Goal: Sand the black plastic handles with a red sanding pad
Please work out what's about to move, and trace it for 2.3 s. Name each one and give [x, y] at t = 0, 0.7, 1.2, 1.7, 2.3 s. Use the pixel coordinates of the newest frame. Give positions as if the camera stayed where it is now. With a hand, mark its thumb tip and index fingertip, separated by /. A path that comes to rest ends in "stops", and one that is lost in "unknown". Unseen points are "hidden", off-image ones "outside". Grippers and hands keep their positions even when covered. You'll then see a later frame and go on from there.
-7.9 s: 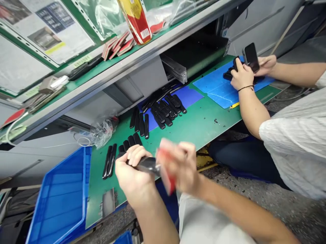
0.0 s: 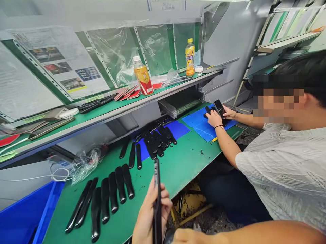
red sanding pad: [174, 211] [194, 191] [189, 170] [186, 181] [193, 190]
black plastic handle: [157, 202] [145, 184] [145, 185] [142, 202] [145, 202]
left hand: [155, 183]/[158, 176] [141, 175]/[139, 175] [141, 177]/[138, 184] [141, 173]/[132, 185] [138, 169]/[137, 167]
right hand: outside/[158, 242] [197, 184]/[189, 189] [180, 184]/[178, 174] [186, 172]/[182, 161] [199, 204]/[180, 176]

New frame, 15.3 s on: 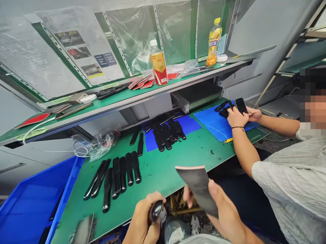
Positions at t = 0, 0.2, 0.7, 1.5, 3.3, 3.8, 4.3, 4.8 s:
red sanding pad: [198, 188] [190, 221] [188, 228] [177, 212] [204, 180] [177, 182] [208, 183] [215, 222]
black plastic handle: [155, 211] [165, 224] [165, 236] hidden [153, 179] [159, 188] [167, 202] [175, 214]
left hand: [160, 208]/[166, 203] [167, 218]/[175, 209] [168, 238]/[175, 214] [167, 217]/[166, 224] [153, 174]/[159, 166] unknown
right hand: [209, 180]/[183, 182] [204, 213]/[173, 208] [205, 219]/[168, 221] [179, 205]/[181, 180] [205, 186]/[195, 170] [176, 215]/[166, 210] [204, 164]/[192, 160] [219, 207]/[207, 215]

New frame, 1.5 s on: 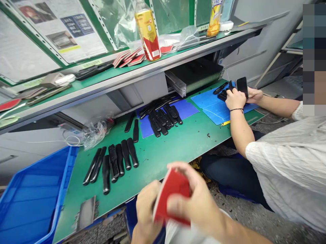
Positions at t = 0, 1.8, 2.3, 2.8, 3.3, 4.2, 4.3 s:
red sanding pad: [172, 197] [201, 162] [173, 166] [206, 165] [213, 204] [189, 207] [200, 172]
black plastic handle: hidden [148, 164] [153, 173] [162, 187] [171, 197] [159, 214] [151, 238]
left hand: [162, 201]/[162, 206] [147, 159]/[154, 151] unknown
right hand: [174, 190]/[177, 164] [202, 168]/[191, 153] [172, 198]/[161, 194] [201, 146]/[188, 143] [218, 190]/[204, 196] [226, 173]/[202, 169] [225, 165]/[202, 164]

